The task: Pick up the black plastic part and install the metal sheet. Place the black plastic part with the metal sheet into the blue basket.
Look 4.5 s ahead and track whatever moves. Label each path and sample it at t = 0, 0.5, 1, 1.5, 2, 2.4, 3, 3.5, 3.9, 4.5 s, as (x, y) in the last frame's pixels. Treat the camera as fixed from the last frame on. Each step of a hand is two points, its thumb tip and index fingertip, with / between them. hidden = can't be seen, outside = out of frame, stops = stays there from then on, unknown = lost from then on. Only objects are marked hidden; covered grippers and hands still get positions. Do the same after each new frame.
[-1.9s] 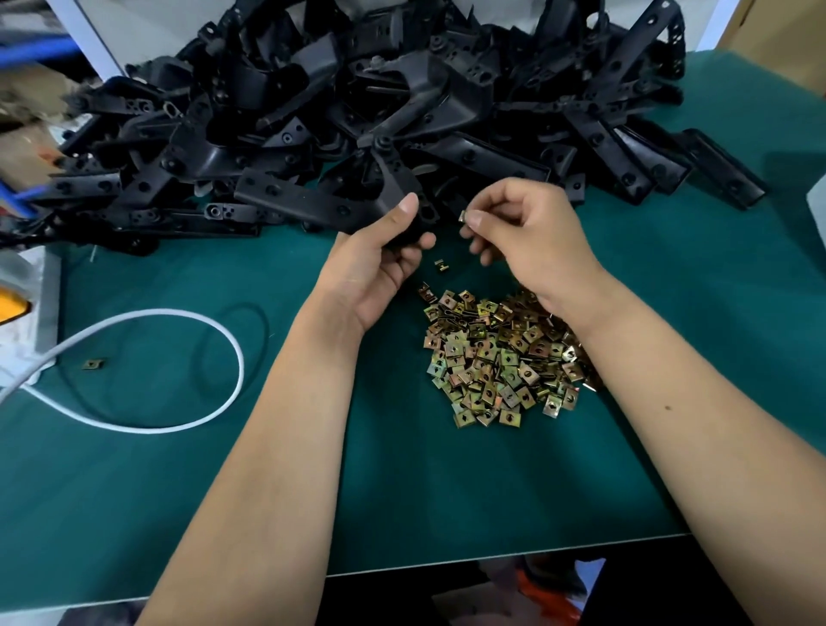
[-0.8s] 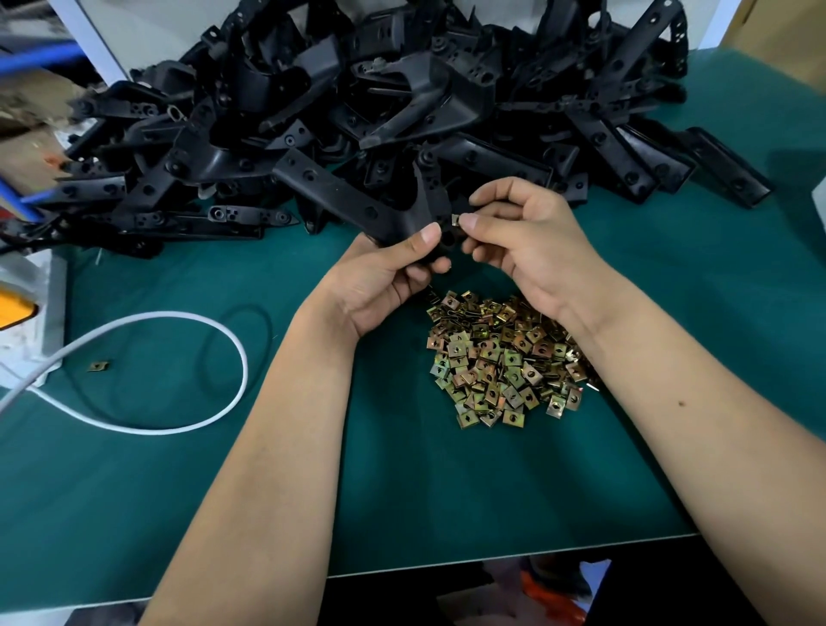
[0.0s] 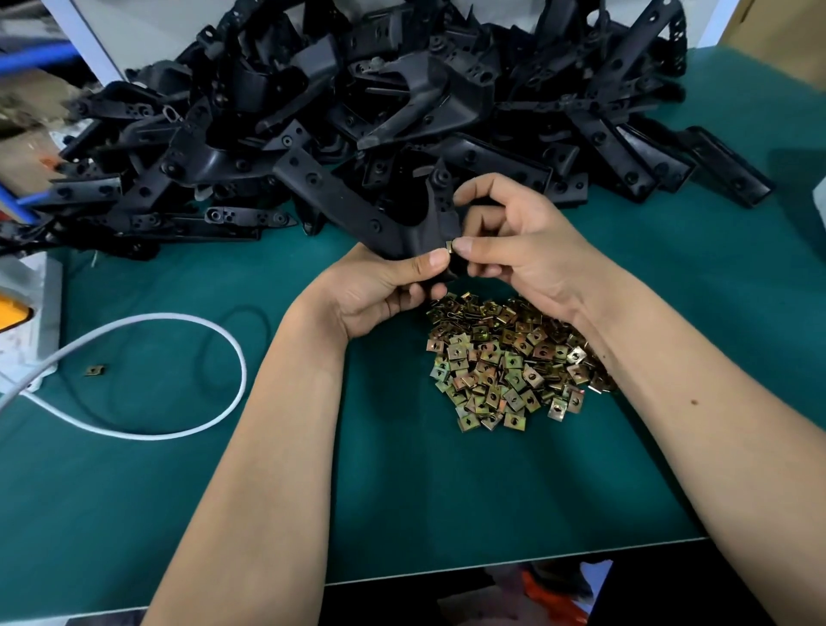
black plastic bracket: (385, 232) (322, 217) (359, 221) (382, 227) (385, 226) (386, 227) (397, 230) (399, 223) (425, 216) outside
small brass metal clip: (450, 247) (439, 238) (428, 230) (451, 251) (453, 253) (454, 256) (468, 255) (464, 254) hidden hidden
left hand: (443, 258)/(447, 248) (394, 219)/(386, 208) (418, 211)/(418, 206) (444, 230)/(436, 226) (449, 234)/(442, 231) (449, 237)/(445, 235) (461, 235)/(458, 237) (464, 234)/(454, 234) (483, 237)/(467, 234) outside
right hand: (458, 250)/(459, 208) (447, 278)/(434, 254) (479, 209)/(462, 215) (470, 206)/(457, 209) (464, 218)/(454, 207) (464, 218)/(468, 195) (468, 218)/(472, 199) (456, 201)/(483, 187) (467, 211)/(494, 194) outside

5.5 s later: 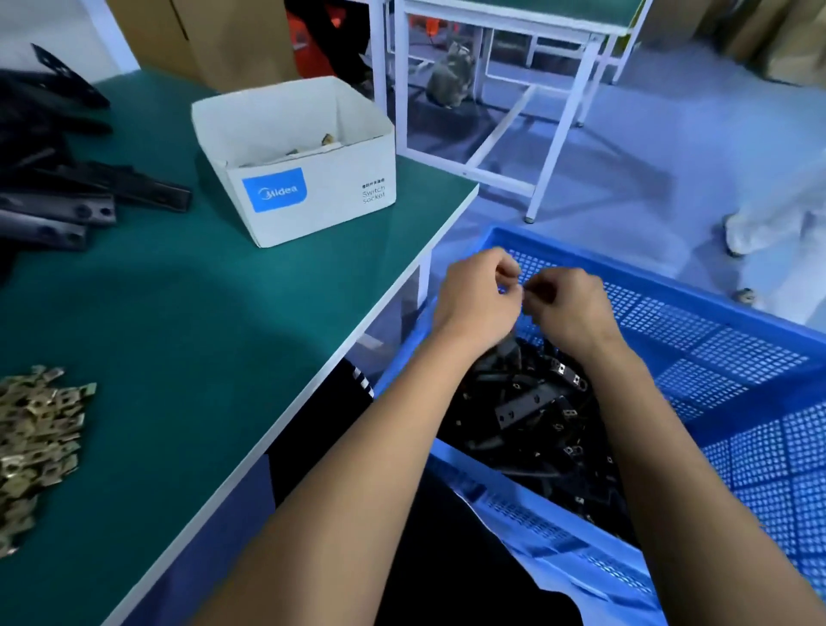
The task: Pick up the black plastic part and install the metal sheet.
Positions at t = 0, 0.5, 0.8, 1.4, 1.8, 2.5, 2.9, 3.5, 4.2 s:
left hand: (508, 288)/(514, 281) outside outside outside outside outside outside outside outside
right hand: (531, 300)/(531, 312) (90, 299)/(95, 313) outside outside outside outside outside outside outside

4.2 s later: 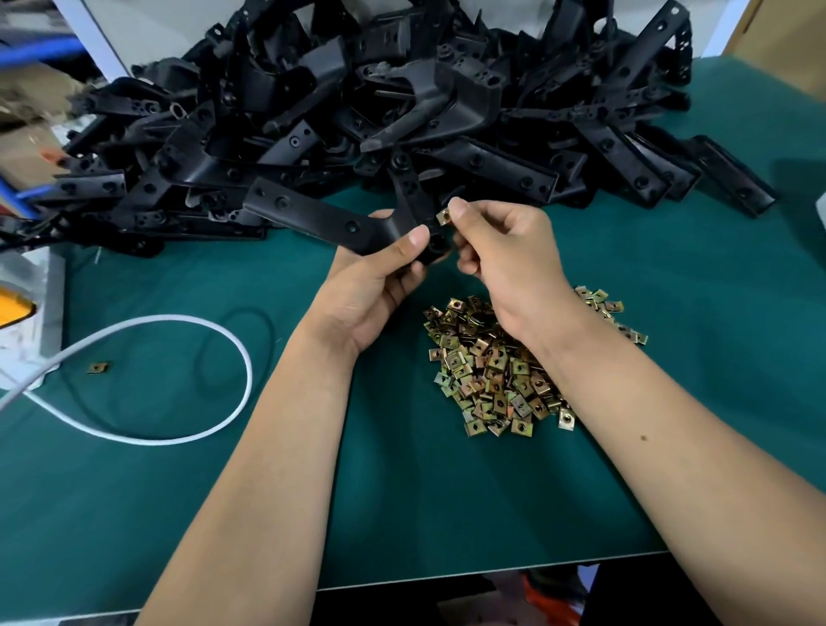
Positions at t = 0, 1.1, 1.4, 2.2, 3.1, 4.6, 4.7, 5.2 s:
black plastic bracket: (361, 231) (368, 235) (363, 233) (327, 233) (353, 233) (375, 242) (376, 241) (366, 238)
small brass metal clip: (444, 217) (444, 225) (439, 225) (399, 212) (420, 262) (434, 273) (436, 271) (427, 266)
small brass metal clip: hidden hidden hidden (423, 329) (443, 216) (440, 232) (440, 230) (430, 226)
left hand: (427, 233)/(413, 219) (434, 234)/(423, 223) (432, 231)/(411, 221) (395, 221)/(375, 208) (405, 223)/(408, 216) (424, 232)/(413, 241) (425, 229)/(418, 238) (414, 223)/(405, 240)
right hand: (453, 205)/(446, 225) (451, 217)/(449, 243) (454, 209)/(445, 250) (416, 321)/(416, 318) (452, 222)/(439, 209) (443, 219)/(445, 247) (443, 216)/(446, 246) (441, 226)/(436, 239)

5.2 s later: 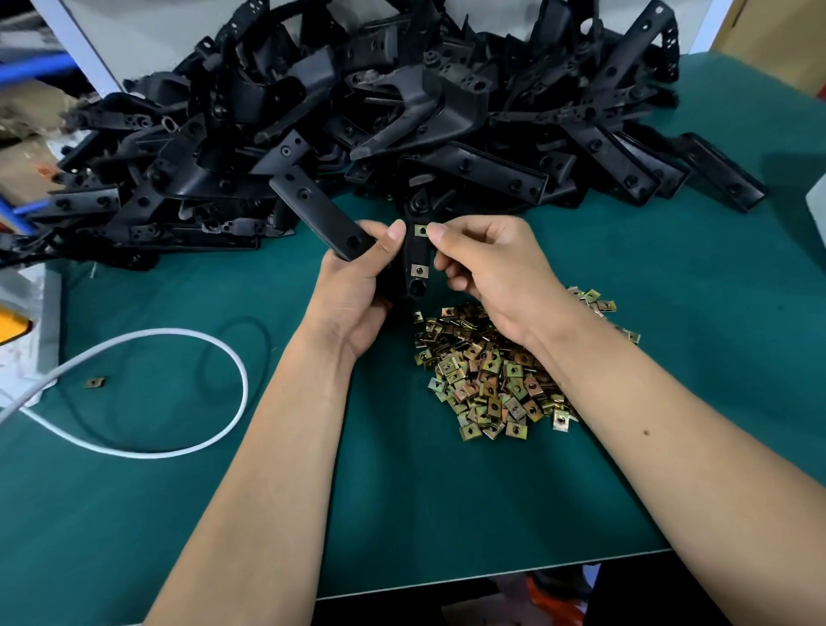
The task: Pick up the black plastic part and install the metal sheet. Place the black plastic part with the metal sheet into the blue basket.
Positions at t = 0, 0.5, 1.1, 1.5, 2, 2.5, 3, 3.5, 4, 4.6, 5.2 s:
black plastic bracket: (357, 245) (366, 244) (346, 242) (354, 248) (358, 241) outside outside hidden hidden hidden hidden
black plastic bracket: hidden hidden hidden hidden hidden hidden hidden hidden hidden (351, 205) (387, 228)
small brass metal clip: (419, 271) (433, 273) (419, 252) (426, 259) hidden hidden hidden hidden hidden hidden hidden
small brass metal clip: (421, 231) (431, 233) (409, 215) (415, 222) (424, 214) hidden hidden hidden hidden hidden hidden
left hand: (405, 229)/(396, 246) (414, 232)/(400, 250) (387, 222)/(373, 243) (407, 235)/(380, 251) (406, 232)/(385, 241) outside outside outside (484, 209)/(485, 211) (345, 227)/(339, 229) (413, 236)/(373, 244)
right hand: (432, 231)/(427, 245) (441, 230)/(434, 244) (401, 260)/(420, 262) (409, 266)/(430, 270) (409, 249)/(438, 273) outside outside outside (523, 276)/(523, 274) (350, 296)/(368, 290) (425, 326)/(432, 316)

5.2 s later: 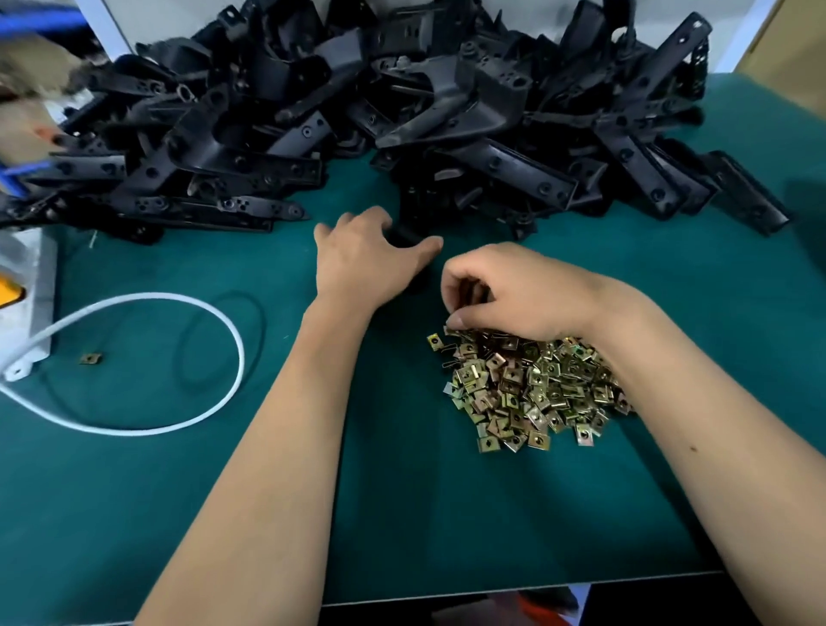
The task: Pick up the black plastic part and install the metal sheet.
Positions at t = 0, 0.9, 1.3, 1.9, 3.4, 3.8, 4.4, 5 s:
black plastic bracket: (408, 222) (377, 178) (371, 212) (390, 223) (398, 224) (401, 224) (401, 221) (396, 217)
small brass metal clip: (453, 328) (477, 265) (467, 248) (481, 254) (467, 243) (468, 246) (464, 241) (457, 237)
left hand: (437, 232)/(392, 237) (408, 198)/(419, 205) (409, 205)/(416, 190) (441, 222)/(425, 207) (451, 225)/(434, 210) (455, 225)/(437, 212) (456, 226)/(434, 208) (453, 225)/(431, 209)
right hand: (444, 326)/(453, 316) (471, 247)/(465, 253) (469, 260)/(462, 242) (485, 263)/(463, 247) (472, 248)/(482, 233) (472, 248)/(480, 234) (467, 240)/(466, 245) (472, 235)/(464, 242)

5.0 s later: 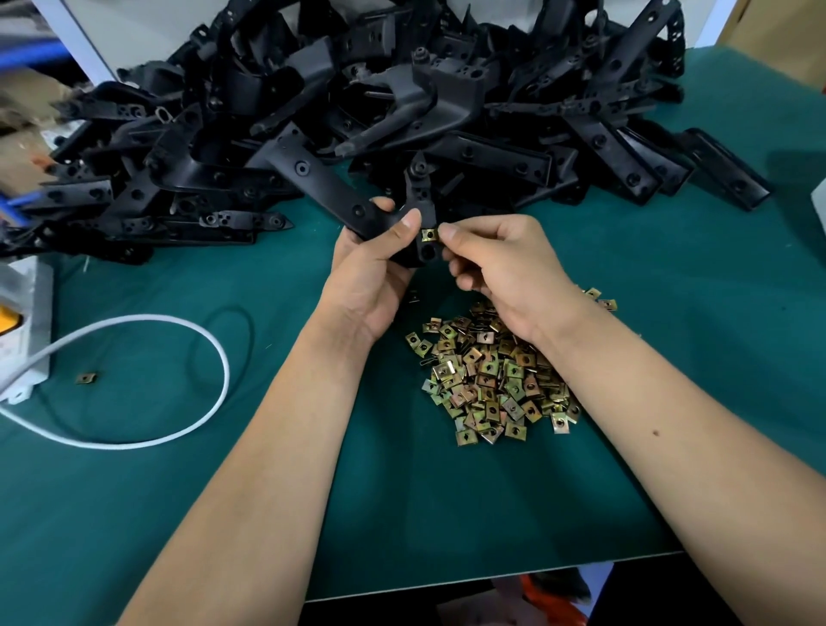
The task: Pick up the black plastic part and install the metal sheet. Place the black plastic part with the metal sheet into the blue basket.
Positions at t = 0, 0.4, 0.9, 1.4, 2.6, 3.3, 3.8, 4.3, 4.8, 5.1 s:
black plastic bracket: (368, 219) (360, 217) (311, 223) (341, 223) (380, 230) (400, 228) (403, 217) outside outside outside
small brass metal clip: (429, 235) (422, 237) (374, 225) (398, 248) (438, 261) (466, 257) hidden hidden hidden hidden
small brass metal clip: (413, 298) (413, 298) (409, 297) (438, 230) (447, 219) (463, 213) hidden hidden hidden hidden
left hand: (423, 223)/(400, 210) (420, 226)/(388, 209) (363, 211)/(341, 212) (392, 209)/(376, 219) (433, 224)/(427, 232) (453, 219)/(438, 237) (441, 224)/(432, 218) outside outside outside
right hand: (443, 232)/(436, 240) (443, 236)/(427, 246) (403, 303)/(406, 293) (451, 235)/(439, 236) (451, 220)/(451, 229) (463, 209)/(467, 227) (459, 195)/(456, 229) outside outside outside

